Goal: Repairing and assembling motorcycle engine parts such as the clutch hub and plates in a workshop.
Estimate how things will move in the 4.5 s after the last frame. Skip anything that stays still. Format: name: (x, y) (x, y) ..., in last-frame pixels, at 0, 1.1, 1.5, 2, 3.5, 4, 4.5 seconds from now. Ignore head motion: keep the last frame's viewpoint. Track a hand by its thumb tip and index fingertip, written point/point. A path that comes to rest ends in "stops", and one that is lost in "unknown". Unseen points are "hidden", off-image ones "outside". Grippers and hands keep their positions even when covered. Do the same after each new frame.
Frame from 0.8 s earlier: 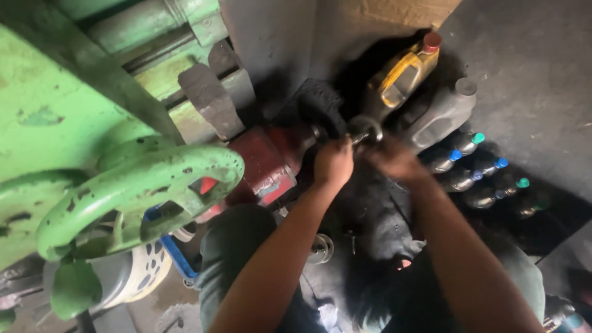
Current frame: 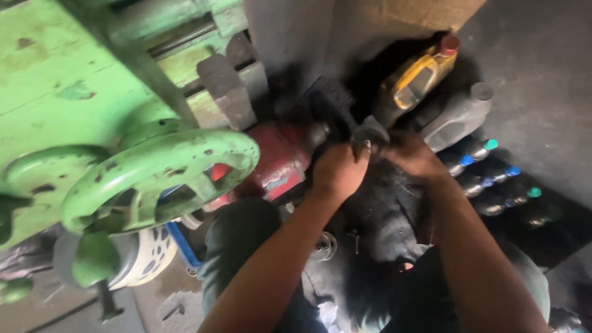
metal shaft with round gear: (369, 140) (362, 148) (367, 143) (368, 135) (356, 153) (358, 147) (371, 141)
left hand: (361, 146)/(355, 158) (340, 151)/(335, 150) (341, 143)/(336, 142) (342, 131)/(339, 138) (334, 153)/(332, 159) (336, 150)/(333, 153) (347, 137)/(345, 143)
right hand: (374, 154)/(380, 148) (359, 160)/(365, 163) (363, 156)/(369, 152) (364, 149)/(376, 140) (358, 165)/(366, 168) (358, 161)/(364, 156) (367, 156)/(371, 142)

